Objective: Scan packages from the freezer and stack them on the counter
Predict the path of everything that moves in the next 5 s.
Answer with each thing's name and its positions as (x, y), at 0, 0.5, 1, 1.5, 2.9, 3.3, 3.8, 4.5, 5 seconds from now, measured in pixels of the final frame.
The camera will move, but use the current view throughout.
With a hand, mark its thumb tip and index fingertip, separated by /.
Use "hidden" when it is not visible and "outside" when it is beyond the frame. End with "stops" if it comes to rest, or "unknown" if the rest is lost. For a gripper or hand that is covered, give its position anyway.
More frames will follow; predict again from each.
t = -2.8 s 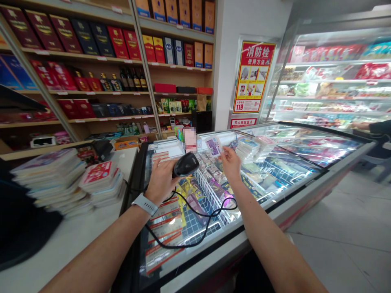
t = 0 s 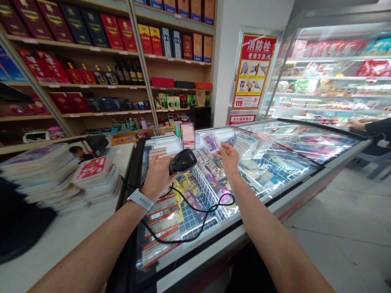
flat package with purple label: (212, 143) (212, 144) (213, 144) (223, 147) (234, 158) (235, 157) (233, 157) hidden hidden
right hand: (220, 147)/(221, 146) (220, 147)/(221, 146) (221, 148)/(222, 147) (229, 150)/(229, 147) (234, 161)/(233, 162) (234, 160)/(233, 161) (233, 160)/(232, 161) (223, 156)/(221, 156) (197, 146)/(196, 145)

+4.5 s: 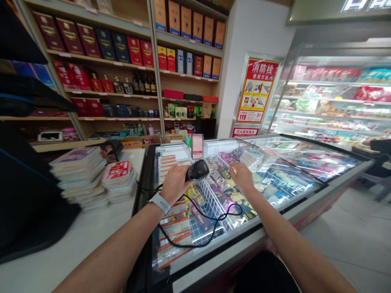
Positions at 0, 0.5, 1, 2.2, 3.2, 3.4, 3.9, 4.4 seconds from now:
black corded barcode scanner: (197, 170) (198, 171) hidden (199, 171) (193, 176) (192, 176) (199, 174) (198, 173)
flat package with red label: (117, 172) (117, 172) (117, 172) (116, 174) (172, 164) (187, 160) (209, 159) (220, 156)
right hand: (231, 167)/(229, 167) (211, 157)/(209, 155) (154, 169)/(154, 163) (128, 182)/(120, 179) (183, 171)/(173, 165) (195, 167)/(190, 162) (214, 164)/(212, 161) (223, 162)/(225, 158)

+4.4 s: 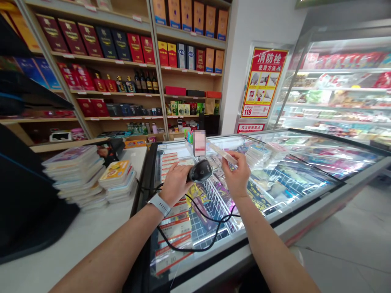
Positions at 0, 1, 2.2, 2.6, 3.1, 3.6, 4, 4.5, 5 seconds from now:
flat package with red label: (222, 153) (232, 149) (226, 146) (224, 150) stops
left hand: (192, 179)/(195, 170) (192, 178)/(194, 169) (192, 175)/(194, 168) (192, 175)/(194, 166) (192, 173)/(194, 161) (192, 174)/(194, 164) (191, 174)/(192, 169) (191, 175)/(191, 171) (192, 175)/(193, 168)

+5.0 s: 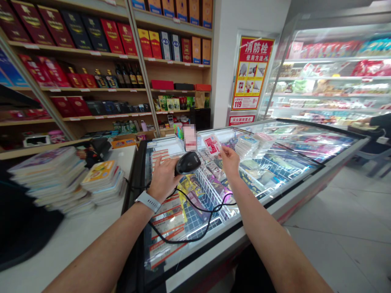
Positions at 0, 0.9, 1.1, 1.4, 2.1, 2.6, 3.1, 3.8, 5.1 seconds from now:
flat package with red label: (212, 146) (225, 145) (230, 147) (236, 152) (234, 154) (234, 153) (235, 154) hidden (231, 155)
right hand: (220, 151)/(220, 147) (232, 151)/(232, 148) (236, 152)/(236, 149) (239, 155)/(237, 152) (236, 161)/(235, 160) (237, 159)/(235, 161) (237, 157)/(236, 155) (222, 154)/(222, 150) (110, 177)/(115, 167)

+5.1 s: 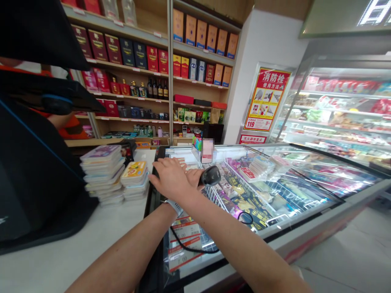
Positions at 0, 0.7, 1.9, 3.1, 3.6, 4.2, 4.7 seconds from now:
flat package with yellow label: (134, 171) (133, 172) (154, 172) (200, 176) (235, 166) (235, 173) (238, 168)
right hand: (149, 176)/(152, 167) (138, 181)/(136, 175) (159, 175)/(161, 169) (206, 177)/(204, 173) (241, 173)/(241, 163) (240, 174)/(242, 164) (240, 170)/(241, 169)

